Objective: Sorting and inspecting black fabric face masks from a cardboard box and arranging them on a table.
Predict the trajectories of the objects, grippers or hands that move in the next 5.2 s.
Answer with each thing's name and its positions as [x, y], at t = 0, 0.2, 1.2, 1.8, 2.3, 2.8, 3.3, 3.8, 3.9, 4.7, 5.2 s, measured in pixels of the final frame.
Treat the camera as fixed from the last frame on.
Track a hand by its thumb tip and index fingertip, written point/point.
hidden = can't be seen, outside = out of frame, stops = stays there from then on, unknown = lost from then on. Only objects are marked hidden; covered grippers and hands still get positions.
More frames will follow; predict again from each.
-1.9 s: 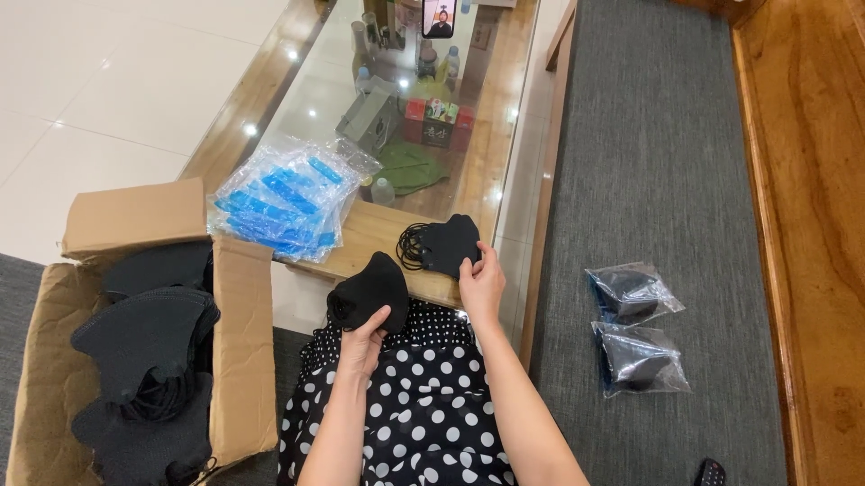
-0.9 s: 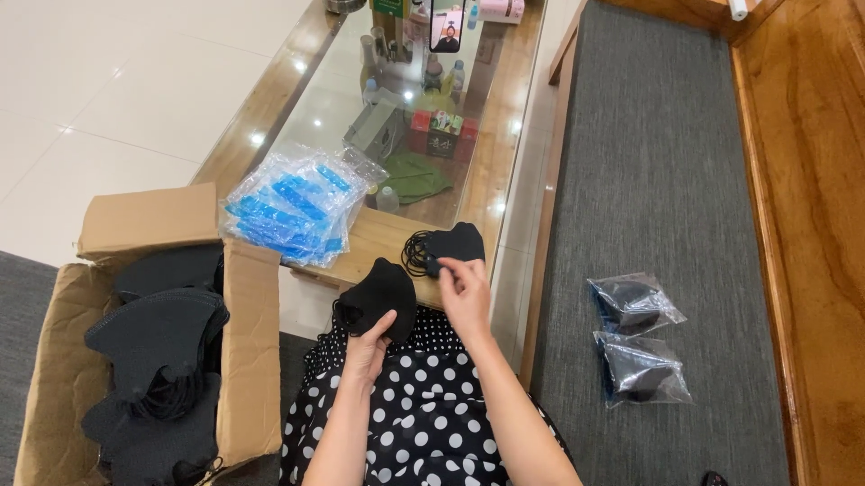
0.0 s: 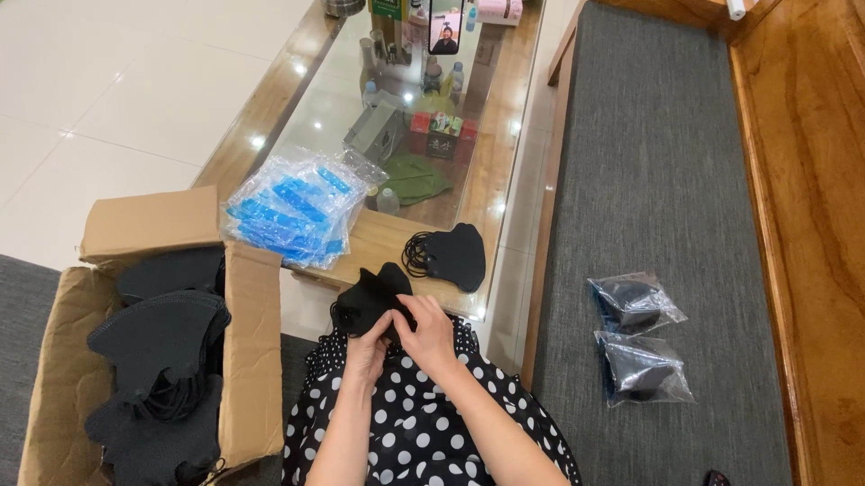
black face mask: [376, 296] [377, 292] [460, 248] [460, 251] [457, 256] [457, 256] [457, 256] [457, 256] [457, 256] hidden hidden
black face mask: hidden hidden hidden hidden hidden hidden [373, 308] [377, 303] [393, 294] [461, 252] [458, 255]
right hand: [395, 308]/[395, 301] [406, 303]/[405, 297] [475, 264]/[482, 256] [473, 267]/[472, 253] [476, 269]/[475, 256] [401, 288]/[400, 272] [397, 306]/[400, 297] [410, 297]/[409, 288] [425, 286]/[426, 276] [475, 268]/[485, 254] [472, 269]/[477, 255]

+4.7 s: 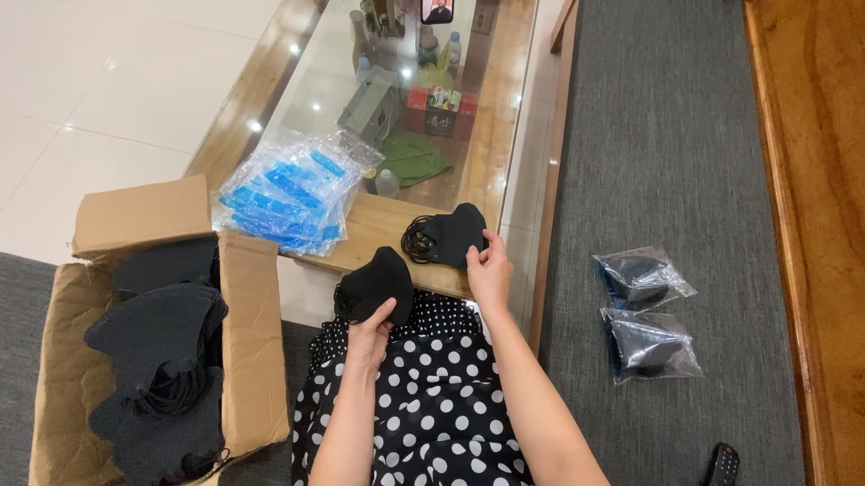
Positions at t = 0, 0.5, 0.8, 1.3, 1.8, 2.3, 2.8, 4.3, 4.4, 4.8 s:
black face mask: hidden hidden hidden hidden hidden [372, 288] [417, 250] [453, 238] stops
right hand: [475, 250]/[485, 235] [472, 251]/[476, 237] [472, 253]/[476, 238] [414, 261]/[407, 251] [387, 269]/[383, 261] [400, 296]/[400, 291] [439, 256]/[440, 254] [466, 251]/[467, 235] [442, 257]/[436, 247] [391, 275]/[389, 261]

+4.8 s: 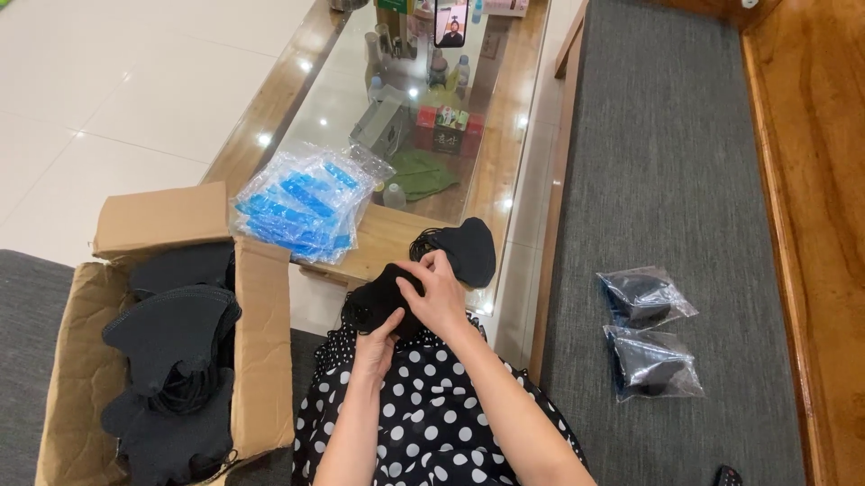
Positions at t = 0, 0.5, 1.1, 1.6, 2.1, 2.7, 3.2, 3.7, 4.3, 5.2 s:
black face mask: hidden [381, 292] [439, 240] [463, 246] [460, 246] [461, 249] [461, 249] [461, 249] [461, 249] hidden
black face mask: hidden hidden hidden hidden hidden hidden hidden [379, 298] [382, 296] [462, 247]
right hand: [400, 281]/[399, 267] [403, 307]/[404, 301] [460, 261]/[463, 256] [482, 264]/[492, 250] [477, 267]/[482, 252] [473, 265]/[473, 248] [398, 283]/[398, 263] [396, 286]/[400, 281] [417, 293]/[410, 285] [478, 265]/[490, 246]

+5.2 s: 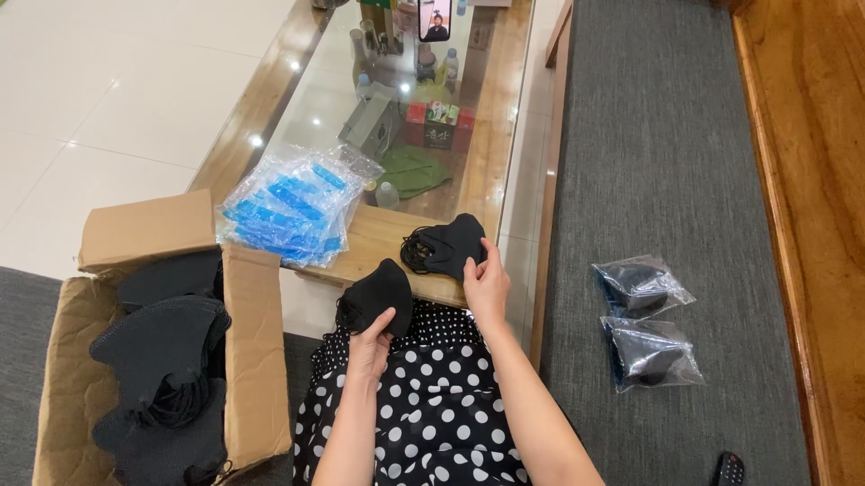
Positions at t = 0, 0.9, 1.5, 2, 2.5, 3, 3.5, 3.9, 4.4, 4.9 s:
black face mask: hidden hidden hidden [372, 295] [378, 295] [455, 242] stops
right hand: [471, 263]/[481, 243] [473, 264]/[478, 249] [396, 276]/[396, 259] [394, 305]/[396, 294] [413, 289]/[407, 282] [475, 258]/[481, 248] [468, 261]/[474, 243] [468, 262]/[471, 245] [466, 262]/[472, 244] [391, 283]/[385, 270]

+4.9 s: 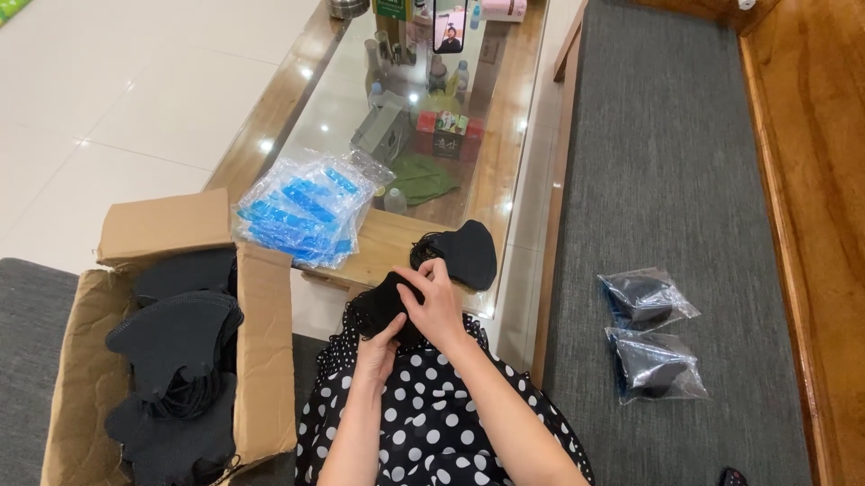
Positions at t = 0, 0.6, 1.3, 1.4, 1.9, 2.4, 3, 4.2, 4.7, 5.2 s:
black face mask: hidden [381, 296] [465, 247] [465, 247] [466, 249] [467, 248] [467, 248] [467, 248] [467, 248] hidden
black face mask: hidden hidden hidden hidden hidden hidden hidden [382, 295] [434, 254] [464, 245]
right hand: [401, 285]/[396, 272] [408, 307]/[405, 301] [482, 260]/[486, 254] [483, 262]/[488, 255] [483, 264]/[487, 246] [479, 266]/[479, 250] [465, 266]/[464, 252] [411, 310]/[409, 304] [457, 273]/[460, 265] [488, 263]/[494, 254]

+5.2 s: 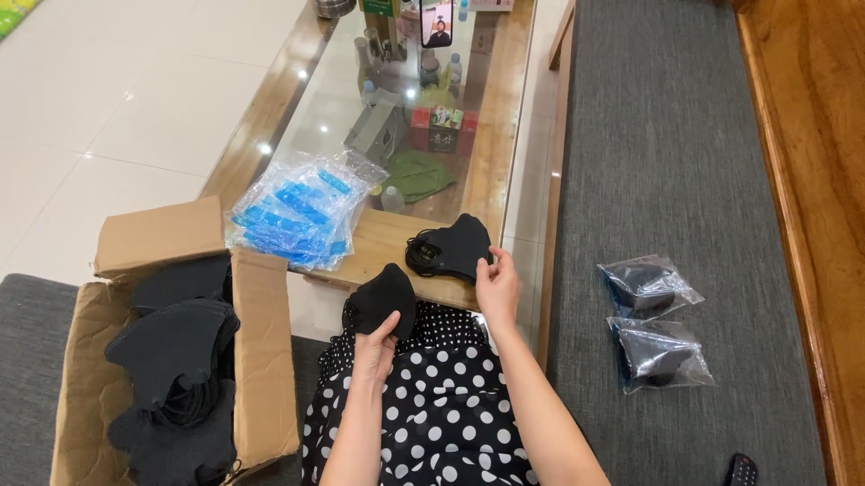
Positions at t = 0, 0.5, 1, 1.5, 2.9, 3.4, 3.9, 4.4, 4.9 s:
black face mask: hidden hidden hidden hidden [384, 306] [457, 249] stops
right hand: [484, 261]/[490, 252] [466, 265]/[473, 248] [465, 266]/[474, 249] [454, 274]/[459, 252] [417, 297]/[408, 290] [479, 264]/[481, 256] [476, 267]/[486, 251] [475, 267]/[485, 246] [473, 268]/[480, 248]

